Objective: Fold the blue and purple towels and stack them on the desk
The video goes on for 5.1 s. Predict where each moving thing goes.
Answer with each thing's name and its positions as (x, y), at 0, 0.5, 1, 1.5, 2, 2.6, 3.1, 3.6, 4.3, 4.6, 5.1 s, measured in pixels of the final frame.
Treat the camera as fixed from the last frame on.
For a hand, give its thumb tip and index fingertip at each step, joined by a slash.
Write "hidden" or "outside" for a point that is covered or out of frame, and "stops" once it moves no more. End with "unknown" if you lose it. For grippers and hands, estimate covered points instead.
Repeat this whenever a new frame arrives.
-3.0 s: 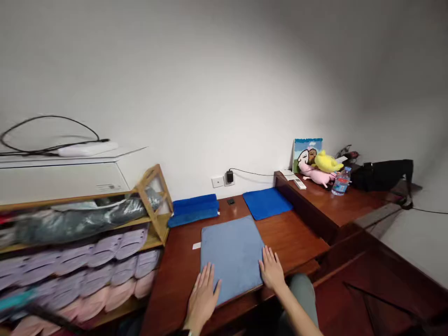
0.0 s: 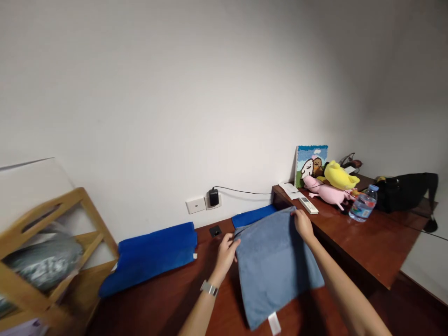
grayish-purple towel: (276, 264) (263, 233) (266, 240) stops
bright blue towel: (148, 272) (148, 272) (148, 272) (148, 272) (147, 277) (147, 274) (147, 274) (141, 281) outside hidden hidden
left hand: (238, 237)/(237, 238) (224, 262)/(226, 256) outside outside outside outside outside outside outside outside unknown
right hand: (297, 215)/(290, 214) (282, 236)/(281, 231) (238, 328)/(231, 331) (188, 266)/(190, 263) (191, 259)/(192, 256) (189, 257)/(190, 255) (191, 257)/(192, 257) (177, 273)/(175, 273) (84, 224)/(91, 208) (113, 240)/(89, 238) (250, 273)/(237, 263)

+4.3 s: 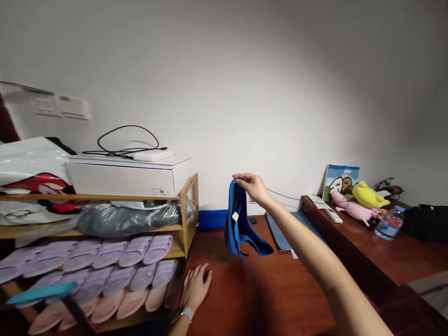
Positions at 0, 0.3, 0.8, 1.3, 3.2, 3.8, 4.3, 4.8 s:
bright blue towel: (242, 227) (249, 267) (261, 256) (273, 321) (271, 315) (255, 302) (254, 299) (254, 299)
left hand: (208, 272)/(209, 266) (219, 261)/(219, 246) (213, 215)/(213, 213) (264, 228)/(261, 233) (202, 273)/(206, 271) (203, 287)/(206, 276) (204, 288)/(204, 272) (203, 282)/(202, 268)
right hand: (235, 181)/(232, 176) (251, 185)/(246, 183) (300, 201)/(295, 198) (268, 234)/(264, 232) (340, 254)/(336, 256) (305, 272)/(302, 262) (299, 272)/(298, 261) (298, 272)/(299, 261)

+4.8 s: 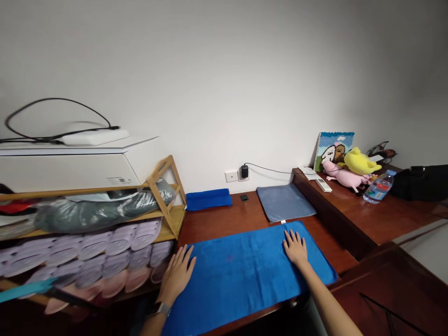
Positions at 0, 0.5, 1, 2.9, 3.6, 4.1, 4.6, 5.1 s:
right hand: (285, 241)/(286, 231) (232, 246)/(234, 234) (294, 228)/(297, 221) (297, 255)/(302, 244) (282, 233)/(285, 225) (246, 240)/(248, 227) (286, 230)/(289, 222) (285, 232)/(285, 221)

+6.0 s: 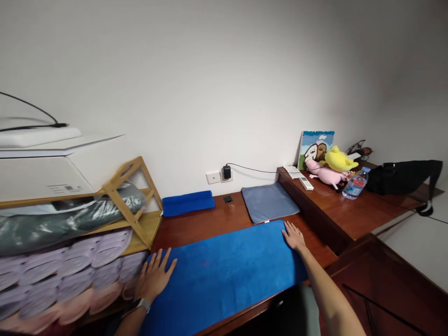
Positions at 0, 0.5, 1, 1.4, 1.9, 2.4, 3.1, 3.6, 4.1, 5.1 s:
bright blue towel: (224, 273) (218, 267) (222, 267) (203, 287) (180, 307) (182, 307) (147, 291) (176, 332) outside (217, 272)
right hand: (283, 230)/(285, 222) (284, 219)/(284, 221) (284, 220)/(284, 222) (240, 212)/(239, 215) (151, 266)/(147, 265) (151, 266)/(143, 269) (202, 227)/(208, 219) (245, 236)/(246, 230) (280, 254)/(280, 251) (240, 222)/(235, 222)

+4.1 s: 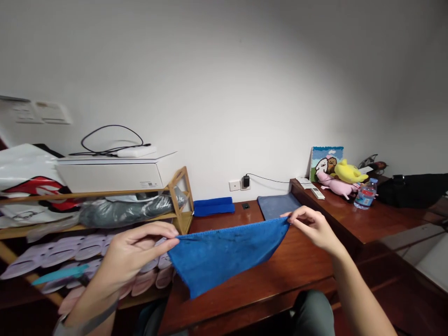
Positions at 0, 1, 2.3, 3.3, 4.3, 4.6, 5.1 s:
bright blue towel: (225, 254) (238, 264) stops
left hand: (178, 237)/(168, 238) (217, 229)/(221, 229) (226, 271)/(225, 256) (235, 266)/(233, 253) (222, 271)/(220, 257) (230, 266)/(229, 249) (203, 264)/(192, 249)
right hand: (290, 220)/(291, 222) (257, 223)/(252, 223) (254, 256)/(256, 245) (243, 262)/(245, 250) (259, 259)/(260, 248) (247, 261)/(248, 246) (266, 248)/(270, 235)

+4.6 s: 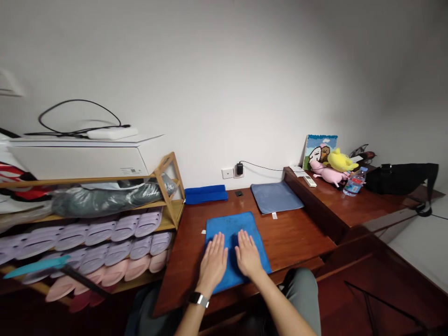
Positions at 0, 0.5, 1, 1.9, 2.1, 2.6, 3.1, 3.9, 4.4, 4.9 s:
left hand: (224, 253)/(222, 237) (195, 252)/(183, 239) (208, 252)/(209, 240) (195, 219)/(190, 206) (228, 221)/(230, 210) (187, 206)/(178, 194) (210, 222)/(208, 215) (223, 227)/(223, 219) (215, 226)/(213, 219) (215, 226)/(213, 218)
right hand: (240, 248)/(241, 234) (259, 235)/(263, 222) (255, 241)/(258, 232) (252, 207)/(255, 197) (230, 218)/(231, 209) (252, 194)/(255, 183) (247, 217)/(248, 211) (231, 223)/(233, 215) (240, 218)/(243, 211) (245, 221)/(246, 214)

